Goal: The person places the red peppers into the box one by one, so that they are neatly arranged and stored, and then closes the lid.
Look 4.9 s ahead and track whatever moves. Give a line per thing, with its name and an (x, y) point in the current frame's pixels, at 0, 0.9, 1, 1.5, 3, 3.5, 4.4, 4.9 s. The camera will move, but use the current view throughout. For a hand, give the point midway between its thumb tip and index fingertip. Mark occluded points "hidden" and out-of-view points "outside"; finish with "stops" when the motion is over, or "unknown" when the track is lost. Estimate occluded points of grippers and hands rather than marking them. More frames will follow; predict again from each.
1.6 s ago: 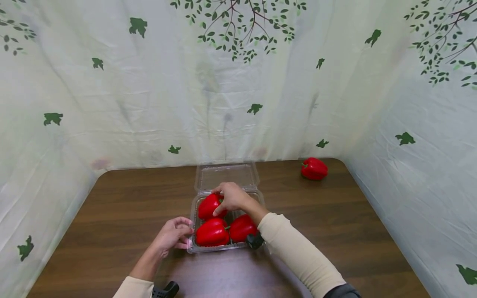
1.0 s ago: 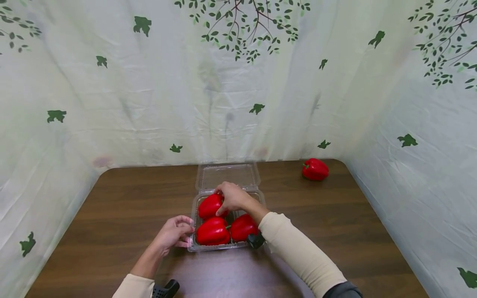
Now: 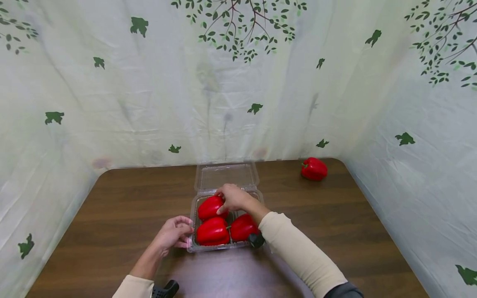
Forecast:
right hand: (209, 204) (212, 202) (215, 200) (233, 182) (303, 159) (302, 164) (302, 169) (300, 171)

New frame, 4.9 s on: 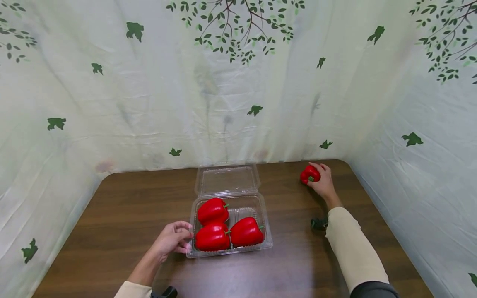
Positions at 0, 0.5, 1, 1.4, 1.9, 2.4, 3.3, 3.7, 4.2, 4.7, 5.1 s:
red bell pepper: (311, 175) (311, 176) (312, 177) (310, 177) (299, 177) (284, 180) (257, 191) (249, 197) (244, 202) stops
right hand: (302, 173) (303, 171) (305, 174) (304, 173) (295, 173) (281, 176) (256, 188) (247, 194) (241, 198) (238, 199) (236, 199)

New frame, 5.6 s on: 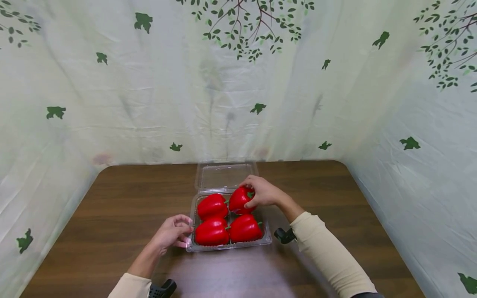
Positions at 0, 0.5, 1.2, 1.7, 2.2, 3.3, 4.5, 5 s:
right hand: (235, 196) (235, 197) (236, 200) (240, 202) (239, 201) (249, 177) (249, 171) (249, 171)

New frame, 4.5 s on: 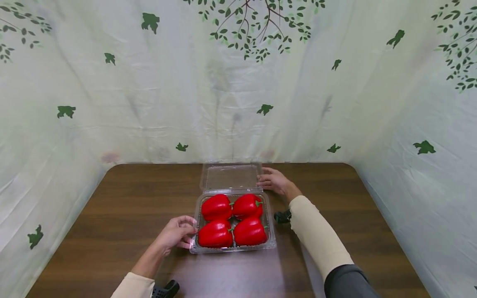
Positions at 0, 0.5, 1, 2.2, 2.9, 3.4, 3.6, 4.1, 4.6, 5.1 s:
clear plastic box with hinged lid: (233, 210) (233, 209) (233, 203) (233, 205) (233, 212) (233, 219) stops
right hand: (254, 172) (254, 172) (256, 166) (257, 166) (260, 182) (263, 199) (265, 202) (259, 214) (256, 224) (256, 228)

